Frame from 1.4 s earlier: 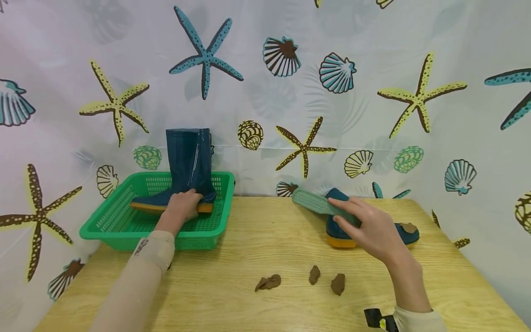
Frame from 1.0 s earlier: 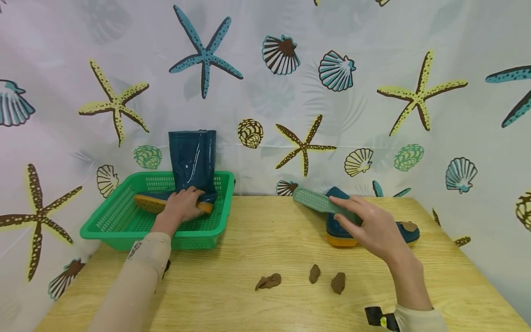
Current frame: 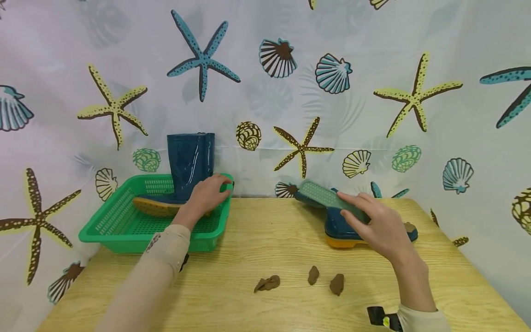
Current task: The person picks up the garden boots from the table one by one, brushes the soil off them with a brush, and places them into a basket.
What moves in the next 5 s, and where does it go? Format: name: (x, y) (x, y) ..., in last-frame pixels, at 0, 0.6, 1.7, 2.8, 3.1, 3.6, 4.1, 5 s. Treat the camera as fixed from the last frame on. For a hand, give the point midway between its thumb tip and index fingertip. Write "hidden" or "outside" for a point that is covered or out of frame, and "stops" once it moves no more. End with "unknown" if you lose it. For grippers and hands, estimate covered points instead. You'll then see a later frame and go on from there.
soiled blue rubber boot: (344, 226) (344, 226) (348, 221) (347, 215) (345, 213) (337, 213) (322, 213) (299, 218)
pale green scrub brush: (332, 201) (340, 197) (349, 193) (349, 193) (350, 192) (350, 193) (347, 192) (330, 194)
brown soil clump: hidden hidden hidden (333, 171) (335, 168) (332, 166) (317, 170) (291, 184)
flat brown soil clump: (409, 227) hidden hidden hidden hidden hidden hidden (349, 242)
left hand: (235, 186) (266, 190) (316, 207) (319, 196) (316, 193) (306, 191) (291, 194) (269, 204)
right hand: (338, 204) (345, 200) (355, 198) (356, 197) (356, 196) (356, 197) (352, 198) (336, 200)

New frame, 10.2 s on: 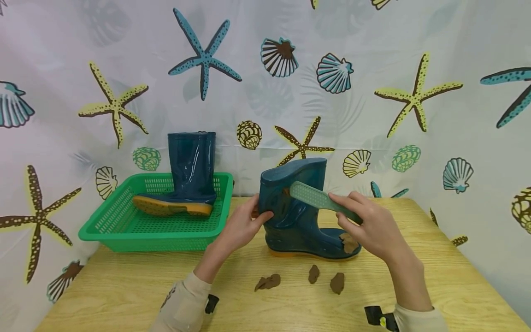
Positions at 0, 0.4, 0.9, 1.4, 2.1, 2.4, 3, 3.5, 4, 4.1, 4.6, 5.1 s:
pale green scrub brush: (325, 201) (332, 201) (324, 201) (328, 205) (326, 200) (321, 207) (328, 211) (335, 202) (343, 199) (343, 199) (349, 201) (351, 207)
right hand: (331, 204) (338, 204) (331, 205) (335, 208) (334, 204) (328, 209) (336, 211) (343, 205) (349, 202) (349, 202) (354, 203) (356, 206)

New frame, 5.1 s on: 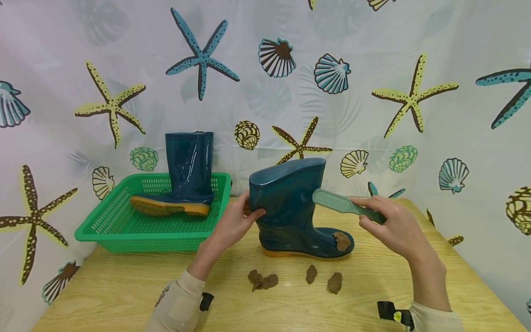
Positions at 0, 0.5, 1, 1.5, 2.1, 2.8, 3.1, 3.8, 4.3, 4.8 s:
soiled blue rubber boot: (290, 218) (281, 217) (274, 217) stops
pale green scrub brush: (348, 207) (349, 208) (348, 215) (346, 222) (350, 229) (344, 231) (347, 228) (343, 233) (346, 231) (341, 233)
flat brown soil clump: (341, 241) (332, 238) (325, 240) (325, 241) (325, 241) (325, 241) (325, 241) (325, 241) (325, 241) (325, 246)
left hand: (266, 201) (256, 198) (249, 195) stops
right hand: (353, 206) (353, 209) (351, 215) (350, 222) (353, 228) (347, 229) (349, 227) (346, 230) stops

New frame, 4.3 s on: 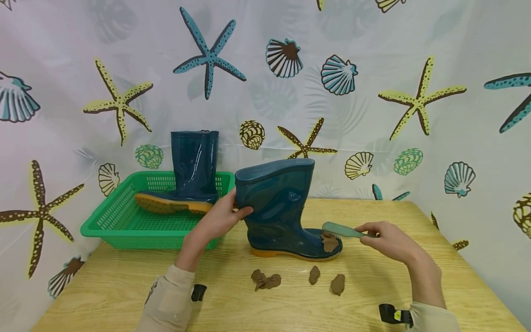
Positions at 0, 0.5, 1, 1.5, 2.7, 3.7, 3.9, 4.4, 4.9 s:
pale green scrub brush: (350, 232) (345, 234) (349, 235) (346, 240) (342, 203) (344, 206) stops
flat brown soil clump: (329, 243) (329, 247) (328, 248) (319, 267) (326, 270) stops
left hand: (255, 194) (255, 195) (254, 194) (255, 194) (255, 201) (254, 193) (246, 186) (241, 182) (274, 192)
right hand: (354, 231) (350, 232) (352, 233) (350, 237) (344, 204) stops

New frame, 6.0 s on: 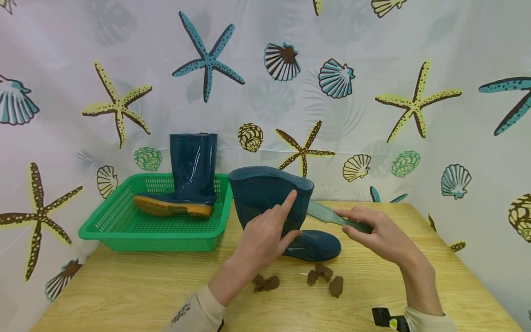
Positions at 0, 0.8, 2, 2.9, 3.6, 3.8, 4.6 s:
pale green scrub brush: (337, 218) (334, 228) (323, 219) (320, 223) (314, 227) (310, 228) (314, 222)
left hand: (299, 211) (301, 215) (286, 206) (263, 188) (266, 190) (265, 190) (267, 198)
right hand: (336, 217) (329, 225) (325, 220) (323, 222) (320, 226) (317, 226) (320, 222)

